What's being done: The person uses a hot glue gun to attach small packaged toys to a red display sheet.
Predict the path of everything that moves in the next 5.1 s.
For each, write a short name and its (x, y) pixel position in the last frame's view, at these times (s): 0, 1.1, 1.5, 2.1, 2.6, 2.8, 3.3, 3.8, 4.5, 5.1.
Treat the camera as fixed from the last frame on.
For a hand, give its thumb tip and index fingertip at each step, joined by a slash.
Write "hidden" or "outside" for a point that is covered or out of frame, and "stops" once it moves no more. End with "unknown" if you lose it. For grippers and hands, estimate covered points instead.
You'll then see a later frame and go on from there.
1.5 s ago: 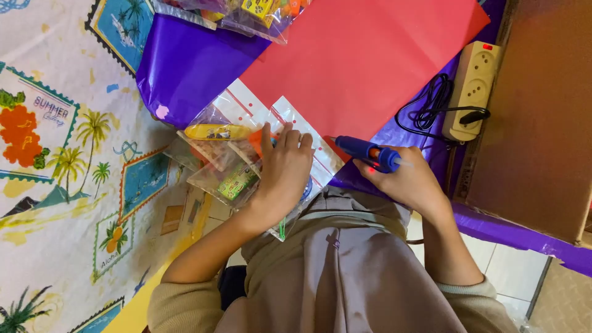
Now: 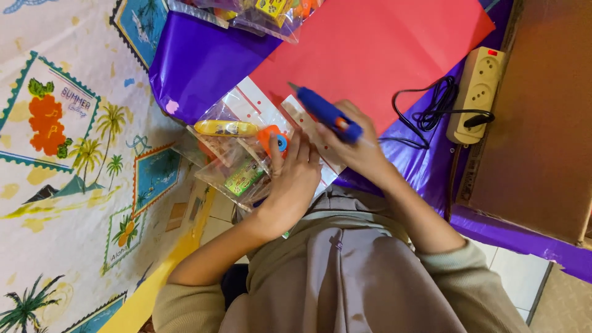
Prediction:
blue hot glue gun: (327, 114) (326, 90) (346, 124) (357, 157) (352, 162) (352, 161) (353, 158) (354, 157) (344, 158) (366, 133)
left hand: (318, 164)/(312, 145) (316, 157)/(312, 146) (307, 151)/(314, 135) (305, 137)/(309, 142) (305, 140)/(307, 136) (306, 142)/(309, 135) (306, 143)/(310, 132) (307, 143)/(310, 132) (312, 140)/(311, 132) (321, 151)/(319, 136)
right hand: (316, 129)/(320, 119) (322, 107)/(325, 112) (349, 144)/(353, 122) (357, 167)/(363, 155) (352, 173)/(358, 163) (351, 174)/(356, 159) (351, 170)/(358, 155) (349, 169)/(359, 156) (346, 177)/(363, 159) (372, 145)/(382, 130)

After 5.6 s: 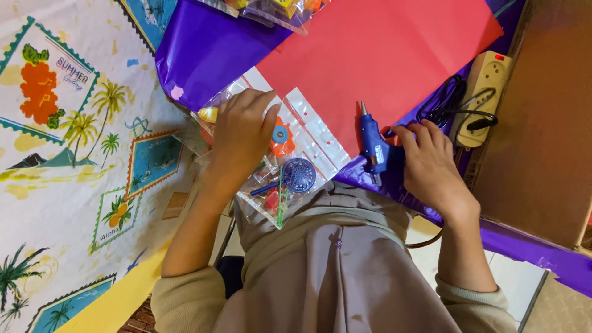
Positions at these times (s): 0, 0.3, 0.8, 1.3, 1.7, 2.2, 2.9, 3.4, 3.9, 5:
left hand: (280, 106)/(277, 94) (310, 128)/(310, 115) (303, 121)/(303, 111) (299, 107)/(294, 109) (305, 115)/(292, 102) (284, 94)/(284, 94) (297, 99)/(291, 96) (347, 162)/(349, 143) (458, 143)/(502, 118) (497, 218)/(509, 213)
right hand: (410, 163)/(396, 132) (349, 160)/(332, 132) (327, 154)/(319, 133) (327, 159)/(318, 135) (318, 152)/(313, 126) (323, 152)/(318, 130) (329, 155)/(325, 144) (359, 180)/(359, 164) (528, 213)/(550, 175) (478, 214)/(467, 204)

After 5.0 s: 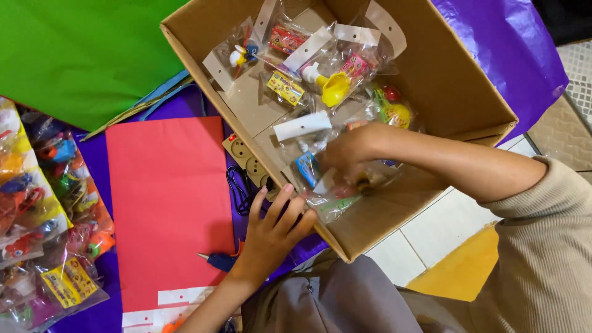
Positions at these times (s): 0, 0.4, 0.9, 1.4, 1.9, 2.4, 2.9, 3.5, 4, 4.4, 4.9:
clear toy packet with red label: hidden hidden (367, 56) (367, 56) (367, 56) (346, 69) (349, 90) (316, 99) (112, 303) outside outside
clear packet with yellow toy pipe: (336, 88) (339, 81) (297, 126) (300, 122) stops
left hand: (315, 216)/(312, 209) (311, 211)/(316, 208) (311, 211)/(316, 211) (312, 214)/(317, 213) (314, 217)/(319, 208) (315, 216)/(320, 209) (317, 216)/(322, 209) (320, 235)/(326, 204) (223, 268)/(215, 237) (211, 315)/(180, 300) outside
right hand: (342, 182)/(336, 176) (326, 107)/(339, 104) (334, 148)/(333, 135) (371, 65)/(370, 35) (325, 111)/(316, 82) (359, 69)/(366, 47) (338, 74)/(343, 82) (364, 36)/(347, 39) (196, 221)/(186, 217) (215, 282)/(171, 265) (254, 305)/(239, 304)

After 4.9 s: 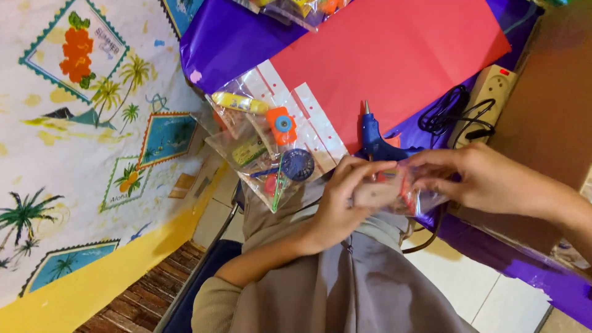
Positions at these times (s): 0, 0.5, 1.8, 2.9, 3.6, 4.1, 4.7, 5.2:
clear toy packet with red label: (402, 189) (390, 202) outside outside outside outside outside (445, 150)
clear toy packet with orange-red label: (575, 87) (575, 87) (575, 87) outside outside stops
left hand: (376, 204)/(390, 165) (370, 161)/(377, 165) (465, 206)/(479, 181) (440, 204)/(450, 186) (440, 207)/(453, 190) (449, 222)/(463, 205) (432, 207)/(446, 178) (388, 162)/(373, 128)
right hand: (424, 190)/(404, 174) (422, 194)/(400, 147) (572, 132)/(570, 143) outside outside (572, 220)/(584, 200) outside (479, 190)/(486, 116)

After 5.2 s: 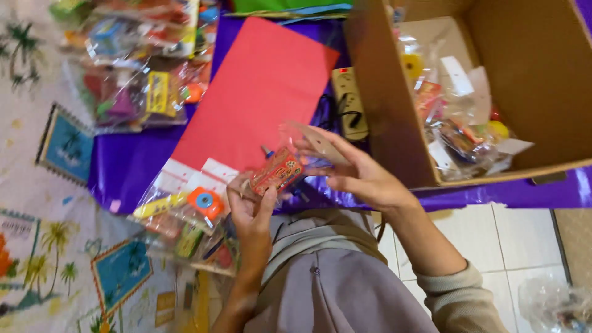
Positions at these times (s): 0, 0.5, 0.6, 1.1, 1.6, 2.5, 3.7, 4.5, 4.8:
blue hot glue gun: (289, 180) (289, 180) (289, 180) (289, 180) (281, 163) (228, 153) stops
clear toy packet with red label: (278, 172) (200, 202) (176, 217) (141, 225) (132, 206) (147, 198) (169, 187) stops
left hand: (272, 192)/(250, 172) (217, 212)/(175, 193) (183, 213)/(124, 201) (146, 199)/(154, 201) (124, 178)/(114, 177) (163, 179)/(159, 169) (183, 179)/(179, 168) stops
right hand: (324, 184)/(306, 127) (265, 156)/(262, 163) (242, 166)/(242, 171) (224, 186)/(210, 182) (308, 169)/(287, 151) (231, 160)/(231, 151) (228, 165)/(231, 149) (230, 165)/(230, 148) (227, 164)/(227, 147)

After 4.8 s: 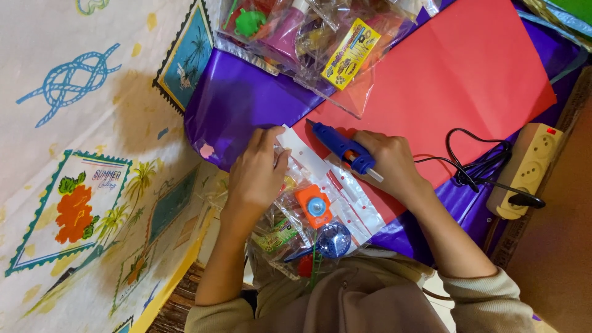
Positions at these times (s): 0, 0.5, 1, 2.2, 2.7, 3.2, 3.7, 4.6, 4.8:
blue hot glue gun: (343, 147) (343, 148) (343, 149) (347, 153) (371, 161) (359, 166) (364, 164) (371, 166) (369, 167)
clear toy packet with red label: (282, 174) (283, 173) (284, 173) (284, 174) (293, 170) (304, 164) (306, 163) (311, 159) (313, 158)
left hand: (287, 155)/(283, 133) (287, 155)/(283, 133) (287, 156)/(283, 132) (285, 154)/(281, 133) (295, 158)/(294, 131) (305, 147)/(305, 125) (305, 143)/(306, 124) (298, 135)/(309, 117) (299, 134)/(309, 119)
right hand: (340, 163)/(351, 142) (340, 165)/(351, 144) (340, 166)/(350, 144) (348, 174)/(355, 148) (364, 192)/(369, 161) (343, 178)/(355, 173) (349, 175)/(361, 172) (362, 175)/(371, 172) (361, 177)/(371, 173)

